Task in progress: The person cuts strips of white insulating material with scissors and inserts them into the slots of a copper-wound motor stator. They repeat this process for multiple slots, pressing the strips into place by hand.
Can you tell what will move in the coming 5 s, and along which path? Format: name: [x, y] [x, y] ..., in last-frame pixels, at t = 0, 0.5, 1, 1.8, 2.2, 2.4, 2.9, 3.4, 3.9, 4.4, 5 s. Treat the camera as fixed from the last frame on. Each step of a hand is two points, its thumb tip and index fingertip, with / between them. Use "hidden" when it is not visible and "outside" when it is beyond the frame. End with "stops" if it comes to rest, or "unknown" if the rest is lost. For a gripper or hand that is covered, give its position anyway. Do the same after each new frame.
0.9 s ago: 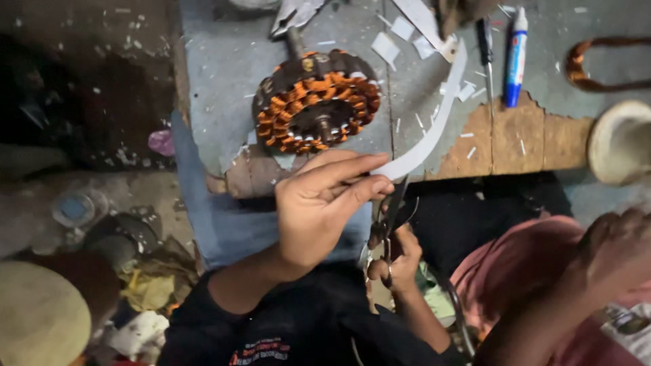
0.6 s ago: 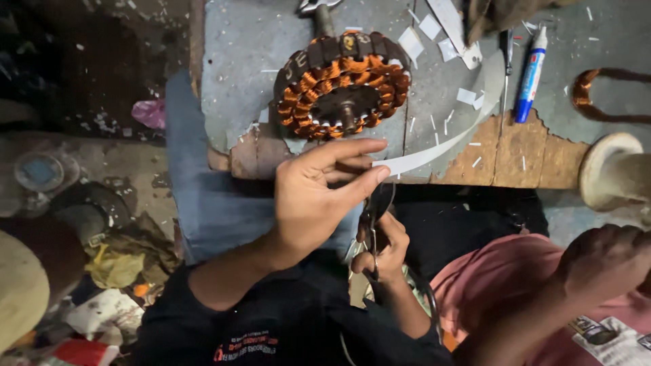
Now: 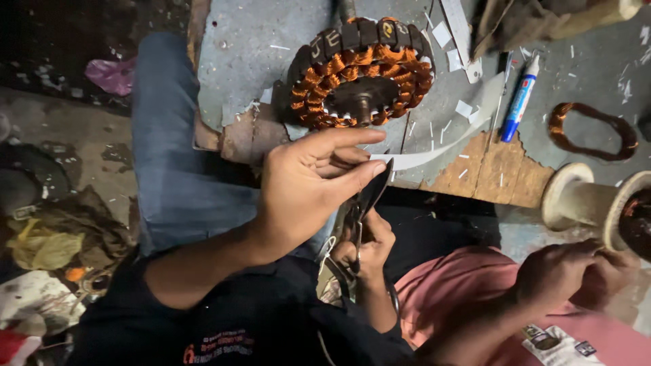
copper-wound motor stator with shaft: [361, 76] [361, 76] [361, 76] [361, 76] [361, 76] [361, 76] [361, 76] [361, 76] [361, 76] [361, 76] [376, 86]
large metal scissors: [358, 216] [376, 209] [352, 219] [354, 221] [355, 223] [354, 220] [493, 107] [485, 84] [484, 91] stops
long white insulating strip: [458, 142] [459, 124] stops
small white insulating piece: hidden hidden [367, 170] [360, 179] [359, 184] [366, 180] [352, 190] [342, 196] [337, 194] hidden hidden
left hand: [374, 169]/[378, 134] [366, 176]/[380, 154] [363, 176]/[366, 144] [357, 187]/[364, 156] [361, 191]/[367, 158] [364, 192]/[373, 157] [358, 200]/[366, 188] [337, 190]/[349, 183] [329, 190]/[337, 177] [333, 184]/[342, 172] [396, 93]/[406, 39]
right hand: [334, 249]/[351, 196] [357, 240]/[363, 200] [326, 256]/[344, 204] [317, 239]/[343, 210] [325, 233]/[349, 207] [323, 251]/[350, 206] [450, 135]/[520, 101] [456, 133]/[508, 84] [485, 152]/[496, 118] [406, 213]/[411, 203] [449, 195]/[465, 190]

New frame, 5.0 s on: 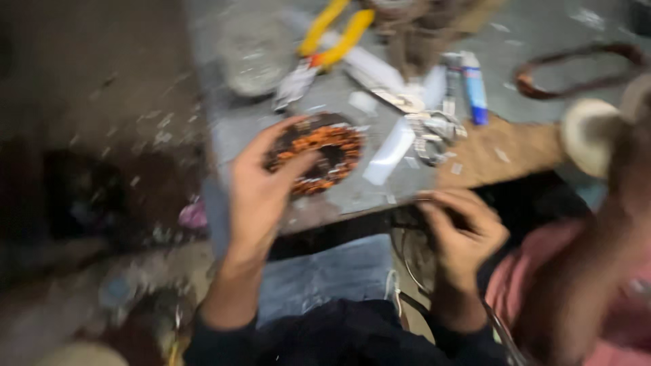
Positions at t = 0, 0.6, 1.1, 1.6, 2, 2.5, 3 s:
copper-wound motor stator with shaft: [315, 155] [335, 192] [338, 197] [337, 199] [340, 201] stops
left hand: [316, 159]/[307, 123] [348, 215]/[330, 170] [351, 213]/[340, 176] [350, 211]/[341, 177] [351, 212]/[343, 180] [354, 211]/[345, 179] [356, 217]/[345, 184]
right hand: [425, 202]/[432, 193] [371, 209]/[375, 210] [365, 209]/[373, 207] [366, 213]/[358, 206] [371, 218]/[360, 209] [379, 229]/[362, 206] [374, 226]/[360, 206]

